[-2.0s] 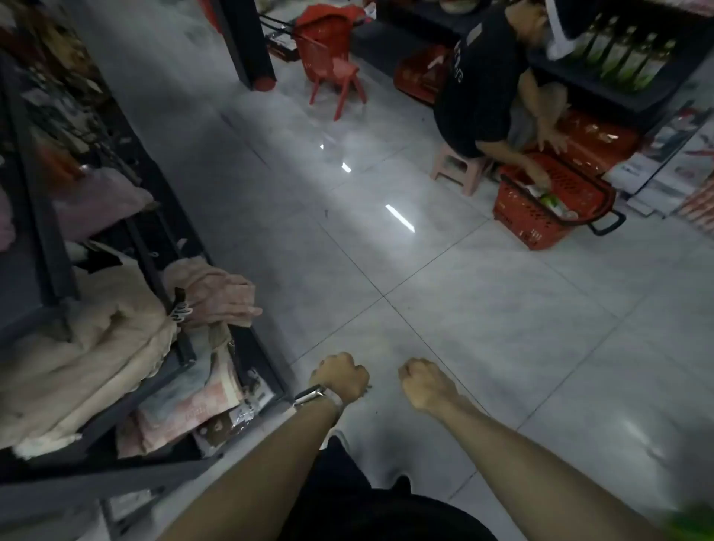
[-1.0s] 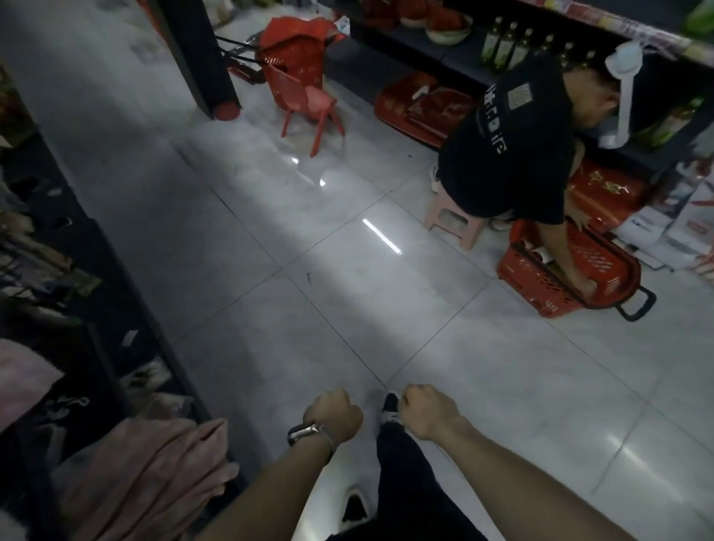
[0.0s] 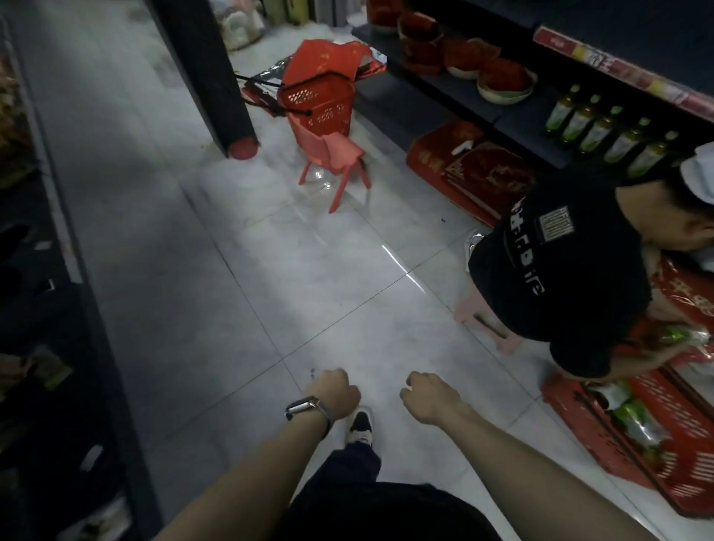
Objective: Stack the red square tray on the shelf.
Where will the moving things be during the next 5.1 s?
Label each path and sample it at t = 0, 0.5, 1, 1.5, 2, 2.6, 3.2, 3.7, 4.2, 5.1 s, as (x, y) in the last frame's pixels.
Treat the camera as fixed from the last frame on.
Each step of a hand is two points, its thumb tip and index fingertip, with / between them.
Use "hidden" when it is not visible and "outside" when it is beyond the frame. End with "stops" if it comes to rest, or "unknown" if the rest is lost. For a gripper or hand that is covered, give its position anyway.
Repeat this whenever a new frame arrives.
left hand: (347, 392)/(341, 399) (356, 266)/(353, 273) (371, 174)/(368, 185) (358, 116)/(356, 127) (370, 89)/(367, 92) (406, 36)/(401, 47) (409, 26)/(405, 34) (401, 64)/(403, 71) (400, 107)/(397, 108) (393, 69)/(400, 66)
right hand: (407, 387)/(412, 383) (404, 273)/(409, 281) (398, 181)/(402, 191) (393, 127)/(396, 138) (400, 96)/(402, 107) (424, 49)/(425, 60) (420, 43)/(419, 46) (409, 71)/(409, 83) (407, 108)/(412, 113) (398, 70)/(407, 68)

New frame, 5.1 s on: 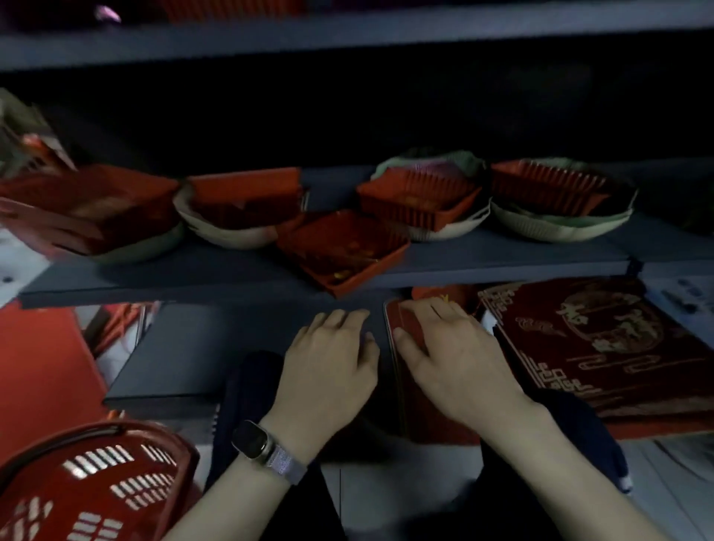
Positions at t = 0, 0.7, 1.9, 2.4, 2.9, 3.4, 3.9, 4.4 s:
translucent amber hexagonal tray: (340, 242) (340, 242) (322, 242) (344, 183) outside outside outside outside
left hand: (369, 336)/(367, 307) (267, 221)/(262, 229) (259, 261)/(276, 254) (281, 239)/(262, 150) (333, 27)/outside outside outside outside
right hand: (399, 327)/(403, 299) (397, 268)/(395, 274) (350, 265)/(383, 228) (377, 264)/(446, 154) (447, 96)/outside outside outside outside

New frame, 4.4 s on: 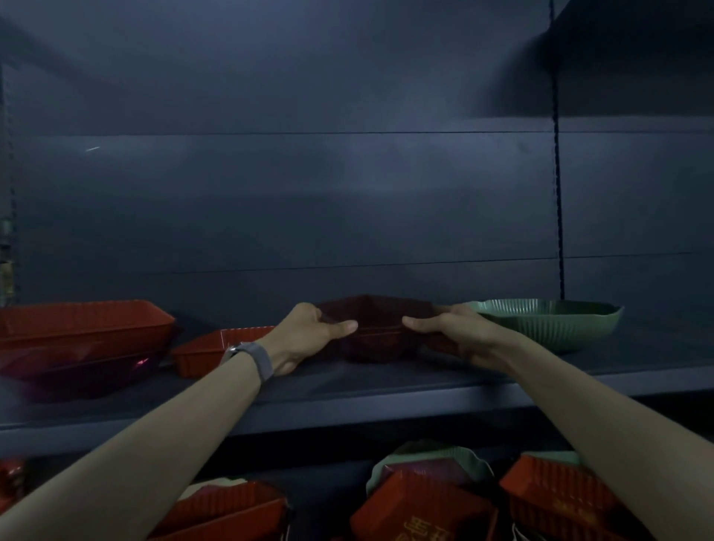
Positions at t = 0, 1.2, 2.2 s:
translucent amber hexagonal tray: (376, 320) (370, 336) (373, 338)
left hand: (356, 325)/(353, 331) (349, 336)/(311, 346) outside
right hand: (403, 325)/(400, 315) (396, 325)/(432, 343) outside

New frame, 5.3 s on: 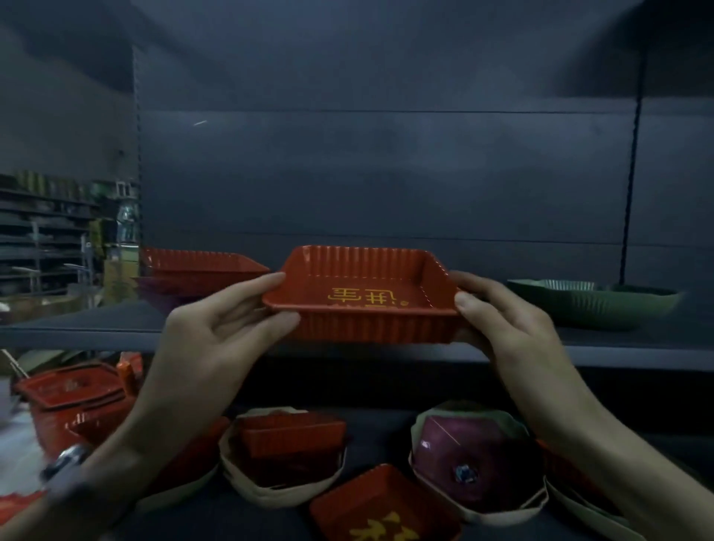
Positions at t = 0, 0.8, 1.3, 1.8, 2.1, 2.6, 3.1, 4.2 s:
red square ribbed tray: (364, 293) (327, 275) (316, 282) (318, 290) (322, 293) (325, 295) stops
red square tray with gold 福 character: (385, 511) (385, 511) (385, 511) (385, 511) (385, 511) (385, 511) (385, 511) (387, 536)
left hand: (297, 325)/(291, 270) (282, 264)/(288, 262) (266, 269)/(271, 276) (271, 282)/(273, 288) (265, 291)/(264, 296) (280, 289)/(277, 291) (350, 317)/(355, 302) outside
right hand: (461, 290)/(441, 268) (362, 265)/(370, 269) (345, 274)/(355, 276) (352, 288)/(364, 287) (361, 291)/(363, 295) (361, 287)/(369, 296) (378, 315)/(381, 305) outside

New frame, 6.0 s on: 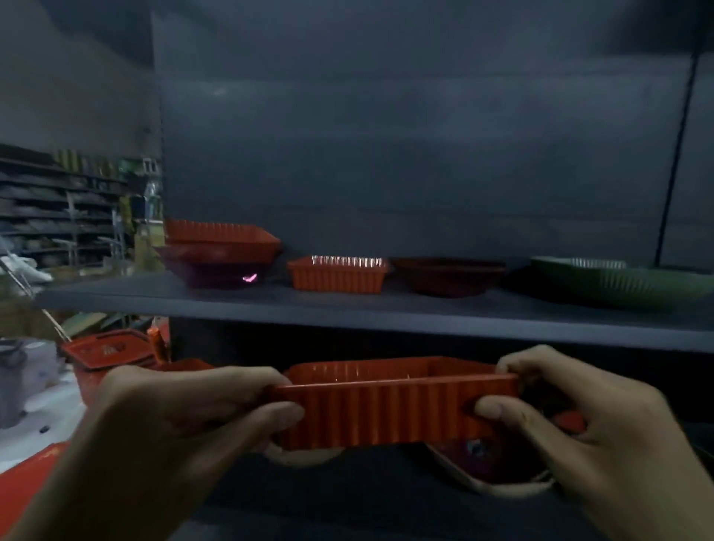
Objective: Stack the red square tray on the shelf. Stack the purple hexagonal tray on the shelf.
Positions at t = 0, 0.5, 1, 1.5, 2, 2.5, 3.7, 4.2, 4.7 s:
red square tray with gold 福 character: hidden (361, 220) (345, 222) (334, 250) (335, 253) (339, 264) (347, 270) stops

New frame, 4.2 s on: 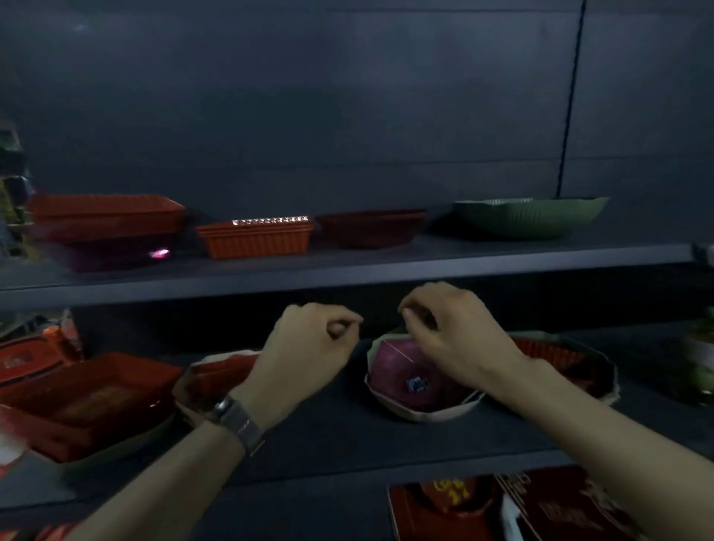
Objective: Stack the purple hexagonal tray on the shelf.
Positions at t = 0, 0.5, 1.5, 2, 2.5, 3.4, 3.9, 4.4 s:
translucent purple hexagonal tray: (415, 377) (415, 377) (421, 370) (413, 372) (415, 357) (425, 394) (413, 304) (394, 158)
left hand: (352, 325)/(365, 322) (358, 388)/(363, 384) (373, 377)/(365, 382) (356, 368)/(363, 382) (353, 365)/(357, 372) (389, 412)/(383, 410) unknown
right hand: (408, 312)/(405, 318) (486, 401)/(477, 397) (441, 399)/(441, 392) (443, 397)/(440, 392) (445, 397)/(439, 390) (474, 416)/(468, 421) unknown

